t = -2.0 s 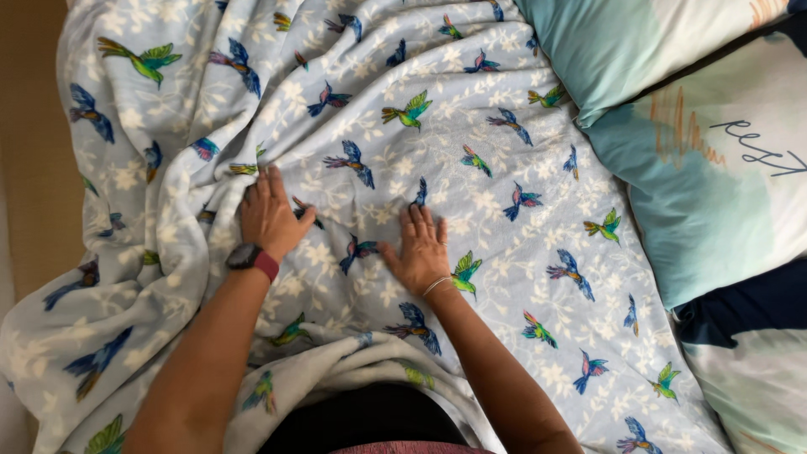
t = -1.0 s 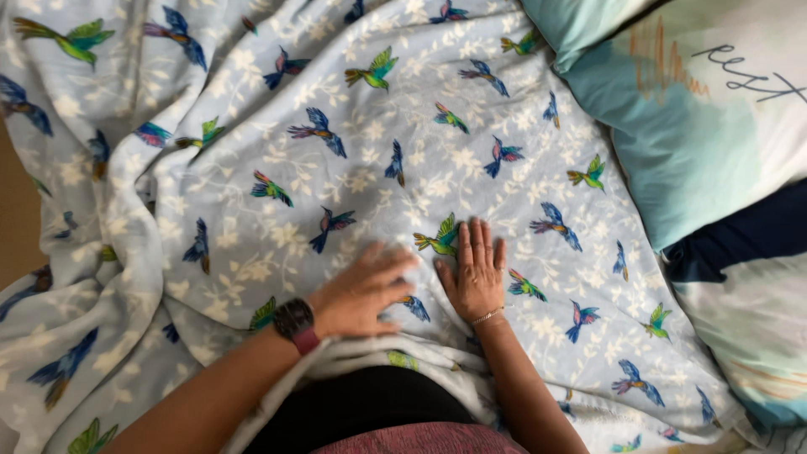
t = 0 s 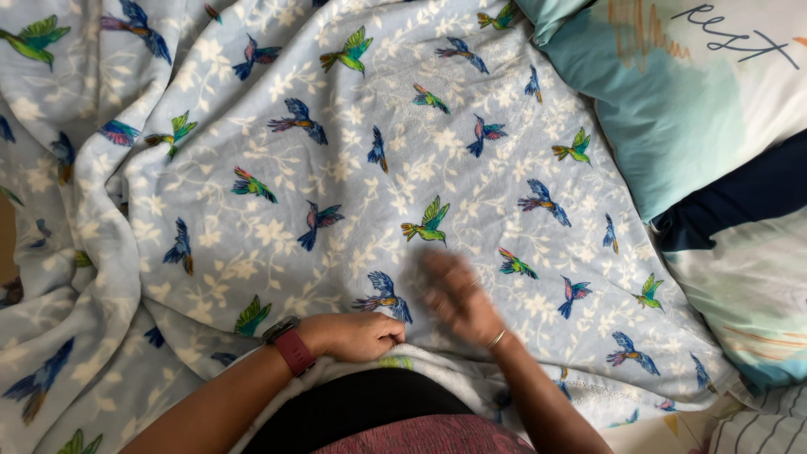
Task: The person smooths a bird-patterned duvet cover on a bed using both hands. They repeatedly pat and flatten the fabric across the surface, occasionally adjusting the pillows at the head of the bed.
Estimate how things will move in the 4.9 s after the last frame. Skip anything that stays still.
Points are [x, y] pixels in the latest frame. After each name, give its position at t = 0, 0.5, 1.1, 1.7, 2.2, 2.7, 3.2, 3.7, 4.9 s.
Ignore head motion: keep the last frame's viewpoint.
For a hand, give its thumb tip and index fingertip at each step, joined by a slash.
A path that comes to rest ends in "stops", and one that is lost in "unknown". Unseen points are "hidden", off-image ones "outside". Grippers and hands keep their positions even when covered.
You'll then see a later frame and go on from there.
light blue hummingbird-patterned blanket: [334, 208] [340, 198] [341, 200] [333, 198] [331, 181] [335, 160] [331, 147] [325, 124] [344, 115]
left hand: [395, 341]/[393, 350] [410, 236]/[413, 211] [399, 239]/[388, 190] [392, 247]/[373, 194] [438, 205]/[436, 157] [417, 116]/[412, 82] [380, 68]/[374, 36] [373, 45]/[362, 10] [455, 81]/[449, 40]
right hand: [432, 295]/[434, 256] [443, 257]/[448, 221] [460, 234]/[495, 196] [418, 162]/[447, 128] [496, 198]/[525, 172] [478, 112]/[516, 94] [447, 55]/[485, 46] [456, 12]/[458, 7] [364, 211]/[353, 189]

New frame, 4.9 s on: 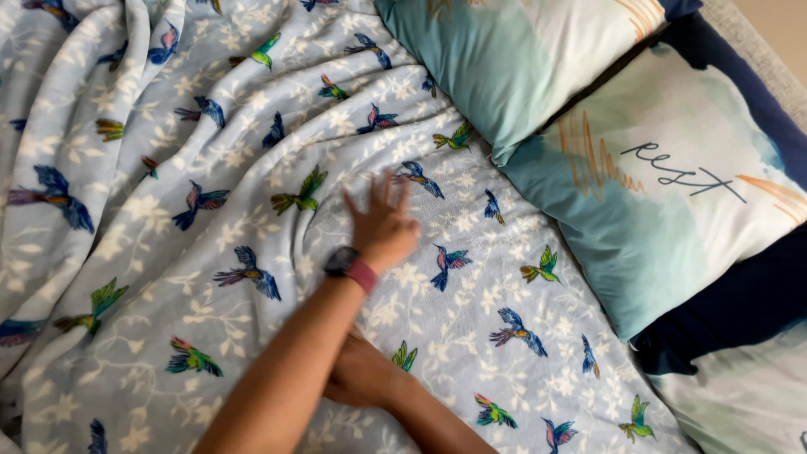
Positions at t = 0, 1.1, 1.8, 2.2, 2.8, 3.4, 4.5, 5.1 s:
light blue hummingbird-patterned blanket: [296, 265] [281, 312] [266, 361] [260, 362] [259, 360] [263, 350] [270, 351] [256, 375]
left hand: [414, 219]/[406, 176] [332, 237]/[318, 203] [309, 315]/[288, 273] [350, 389]/[349, 346] [240, 361]/[225, 320] [309, 339]/[294, 293] [179, 330]/[153, 296] [270, 383]/[267, 342]
right hand: [320, 371]/[308, 344] [350, 249]/[382, 212] outside/[255, 443] [449, 408]/[473, 367] [285, 411]/[293, 356] [462, 327]/[501, 299] [229, 379]/[244, 321] [395, 398]/[418, 352]

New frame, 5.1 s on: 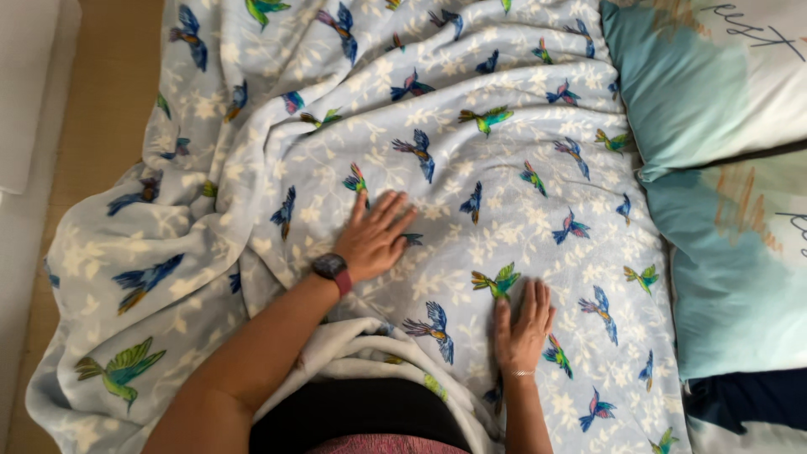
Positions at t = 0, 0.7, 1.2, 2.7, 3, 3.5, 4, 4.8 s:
light blue hummingbird-patterned blanket: [397, 227] [400, 230] [413, 232] [437, 214] [450, 201] [468, 201] [444, 208] [434, 212]
left hand: [406, 238]/[418, 206] [333, 202]/[323, 161] [483, 303]/[500, 268] [569, 265]/[591, 244] [574, 204]/[587, 183] [540, 170]/[547, 141] [571, 322]/[593, 302] [533, 395]/[524, 396]
right hand: [493, 298]/[525, 276] [354, 286]/[345, 267] [542, 331]/[583, 323] [567, 263]/[599, 252] [576, 199]/[608, 196] [640, 264]/[666, 271] [651, 346]/[678, 361] [593, 431]/[593, 425]

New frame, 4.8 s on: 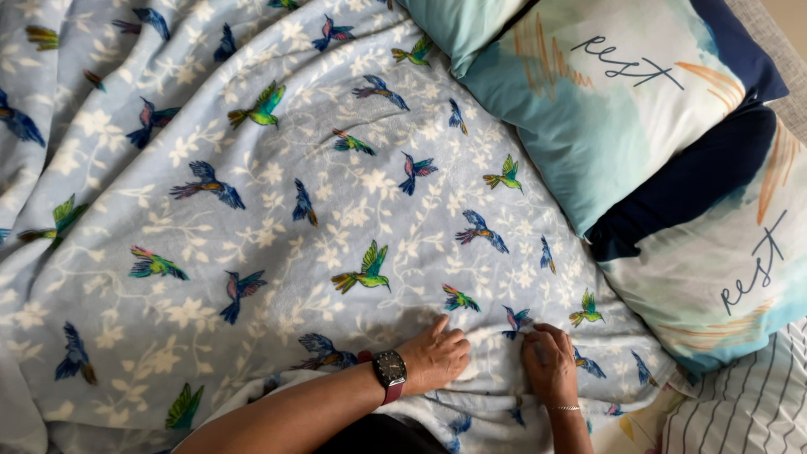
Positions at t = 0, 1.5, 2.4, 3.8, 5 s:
light blue hummingbird-patterned blanket: [277, 240] [271, 249] [264, 229] [245, 228] [259, 267]
left hand: [457, 358]/[452, 363] [450, 377]/[446, 371] [389, 169]/[389, 136] [257, 156]/[258, 128] [347, 268]/[318, 226]
right hand: [530, 347]/[528, 341] [528, 402]/[534, 402] [412, 184]/[444, 158] [242, 206]/[250, 160] [379, 230]/[406, 193]

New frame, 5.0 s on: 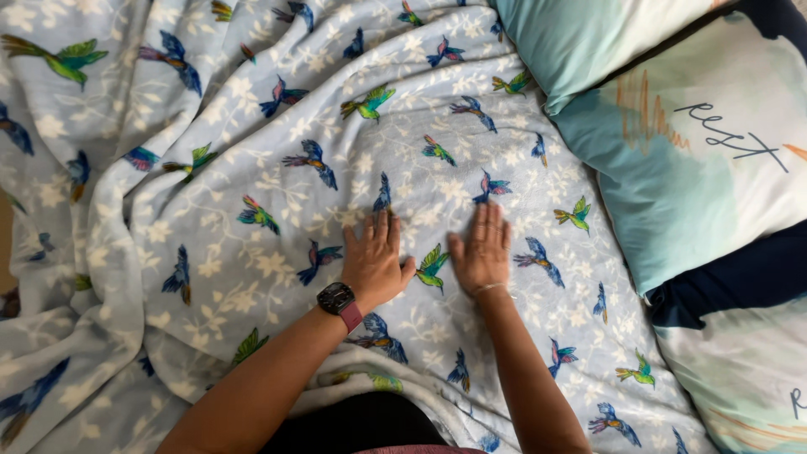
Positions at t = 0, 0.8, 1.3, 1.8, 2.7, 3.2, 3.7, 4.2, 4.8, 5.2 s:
light blue hummingbird-patterned blanket: [334, 240] [323, 247] [311, 247] [323, 245] [317, 235] [322, 213] [316, 224] [325, 226] [305, 234] [315, 240]
left hand: [413, 260]/[395, 216] [322, 304]/[310, 262] [337, 246]/[335, 207] [274, 205]/[257, 174] [264, 208]/[242, 179] [370, 149]/[369, 115] [295, 161]/[288, 128] [237, 197]/[225, 171] [293, 239]/[283, 202] [259, 238]/[242, 201]
right hand: [448, 233]/[479, 206] [316, 300]/[316, 265] [396, 211]/[429, 171] [353, 205]/[372, 157] [423, 162]/[459, 140] [388, 135]/[420, 115] [367, 132]/[401, 104] [261, 202]/[274, 163] [366, 231]/[369, 198] [355, 190]/[384, 151]

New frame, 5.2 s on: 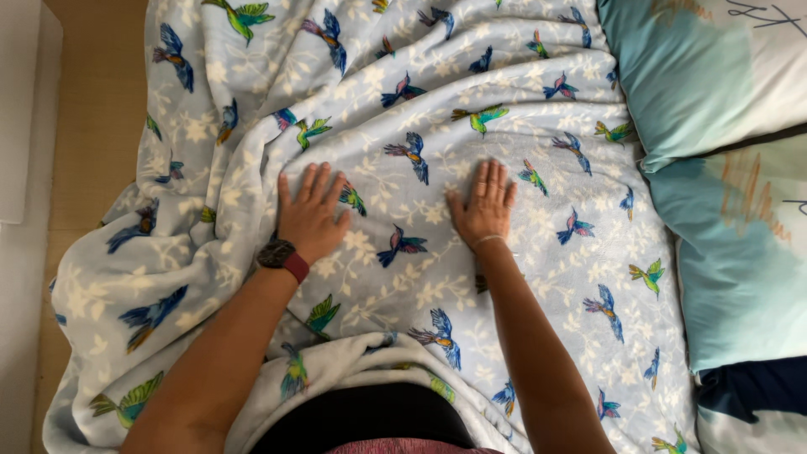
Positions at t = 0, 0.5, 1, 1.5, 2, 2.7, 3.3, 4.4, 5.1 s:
light blue hummingbird-patterned blanket: [397, 230] [396, 234] [392, 237] [398, 238] [397, 241] [425, 249] [434, 235] [457, 179] [476, 172]
left hand: [350, 214]/[342, 176] [336, 218]/[320, 179] [343, 209]/[337, 175] [335, 214]/[334, 173] [335, 220]/[330, 183] [447, 328]/[477, 298] [534, 350]/[533, 337] [584, 170]/[588, 148] [573, 116]/[587, 103]
right hand: [447, 193]/[483, 163] [309, 273]/[322, 232] [412, 250]/[422, 220] [310, 300]/[322, 256] [415, 310]/[430, 268] [488, 362]/[484, 323] [592, 312]/[625, 302] [595, 170]/[625, 173] [586, 136]/[595, 126]

